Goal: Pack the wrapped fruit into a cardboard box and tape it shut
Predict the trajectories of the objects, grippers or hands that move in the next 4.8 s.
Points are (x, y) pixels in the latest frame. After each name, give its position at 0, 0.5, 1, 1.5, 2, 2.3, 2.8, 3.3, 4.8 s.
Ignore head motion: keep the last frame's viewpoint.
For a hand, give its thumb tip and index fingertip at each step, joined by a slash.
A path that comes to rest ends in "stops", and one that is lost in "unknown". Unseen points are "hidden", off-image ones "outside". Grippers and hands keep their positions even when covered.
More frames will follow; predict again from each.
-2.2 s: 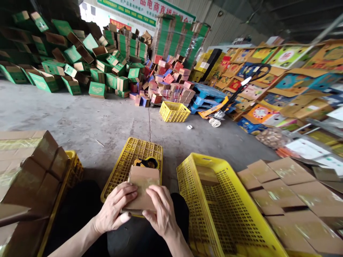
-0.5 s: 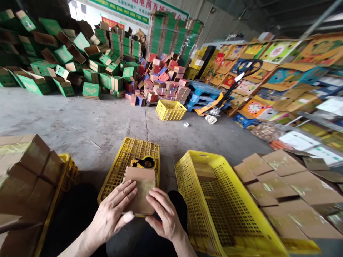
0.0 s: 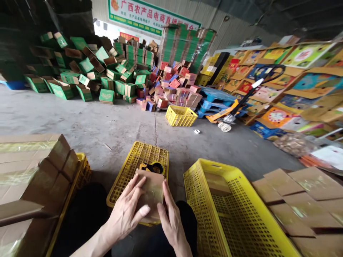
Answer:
small taped brown cardboard box: (148, 193) (151, 194) (149, 193) (146, 199) (144, 193) (146, 196) (129, 193) (138, 192) (140, 193)
left hand: (150, 209)/(148, 191) (146, 208)/(144, 178) (152, 206)/(148, 174) (142, 211)/(143, 183) (141, 218)/(146, 203) (141, 217)/(145, 205) (117, 200)/(122, 193) (119, 202)/(112, 182) (125, 212)/(129, 196)
right hand: (161, 202)/(165, 182) (162, 199)/(167, 184) (155, 194)/(163, 177) (159, 197)/(163, 180) (148, 212)/(147, 195) (159, 222)/(156, 208) (153, 209)/(151, 202) unknown

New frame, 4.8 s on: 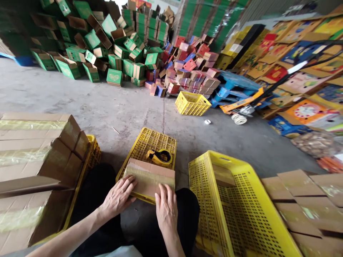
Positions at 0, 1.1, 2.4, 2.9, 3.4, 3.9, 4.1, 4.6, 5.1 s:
small taped brown cardboard box: (149, 180) (151, 180) (149, 180) (150, 183) (148, 181) (151, 181) (151, 181) (150, 182) (156, 182)
left hand: (135, 195)/(138, 181) (141, 183)/(143, 170) (146, 188)/(146, 171) (147, 200)/(147, 173) (145, 196)/(152, 186) (136, 188)/(135, 170) (136, 185)/(135, 169) (136, 186)/(132, 169) (134, 181)/(133, 169)
right hand: (156, 193)/(158, 183) (149, 181)/(148, 171) (169, 185)/(169, 175) (166, 204)/(173, 189) (151, 198)/(155, 186) (146, 191)/(147, 180) (138, 185)/(137, 174) (169, 191)/(175, 181) (171, 193)/(183, 177)

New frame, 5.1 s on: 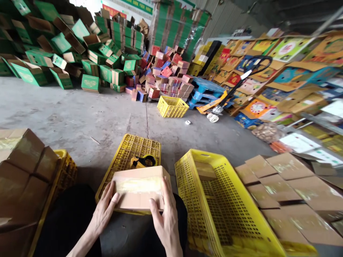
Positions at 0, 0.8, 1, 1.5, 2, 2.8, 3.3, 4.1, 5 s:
left hand: (116, 193)/(114, 180) (110, 224)/(124, 188) (114, 227)/(126, 188) (132, 232)/(139, 198) (120, 229)/(131, 197) (133, 239)/(136, 179) (129, 225)/(129, 177) (123, 223)/(118, 178) (124, 220)/(122, 178)
right hand: (154, 198)/(165, 179) (113, 210)/(115, 194) (125, 213)/(120, 200) (142, 207)/(136, 194) (150, 203)/(143, 193) (140, 189)/(135, 178) (152, 189)/(146, 178) (121, 189)/(119, 177) (144, 211)/(153, 175)

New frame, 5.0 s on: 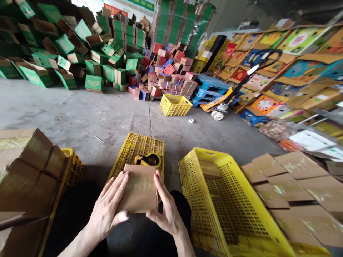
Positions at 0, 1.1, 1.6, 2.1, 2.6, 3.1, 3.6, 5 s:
small taped brown cardboard box: (139, 188) (138, 188) (118, 187) (130, 184) (138, 187) (137, 187) (137, 186) (136, 189)
left hand: (130, 217)/(127, 177) (128, 209)/(132, 183) (93, 195)/(101, 179) (96, 196)/(96, 177) (114, 195)/(114, 179) (132, 199)/(126, 176) (123, 195)/(123, 174) (122, 197)/(120, 177)
right hand: (149, 209)/(157, 174) (132, 216)/(139, 189) (142, 199)/(141, 184) unknown

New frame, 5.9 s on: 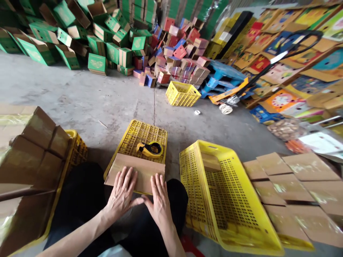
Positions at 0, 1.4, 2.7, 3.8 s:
left hand: (144, 198)/(139, 172) (125, 185)/(123, 167) (128, 184)/(127, 168) (125, 188)/(121, 165)
right hand: (144, 194)/(154, 176) (129, 186)/(130, 171) (134, 174)/(133, 163) (123, 184)/(123, 170)

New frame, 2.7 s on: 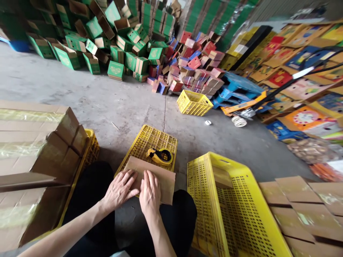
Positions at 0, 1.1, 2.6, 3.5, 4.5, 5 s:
left hand: (139, 190)/(138, 174) (135, 194)/(133, 171) (135, 187)/(136, 167) (124, 180)/(126, 162) (129, 182)/(124, 164) (124, 174)/(125, 163)
right hand: (144, 181)/(144, 170) (133, 190)/(135, 176) (160, 196)/(165, 183) (124, 177)/(130, 162) (170, 195)/(179, 185) (173, 203)/(187, 187)

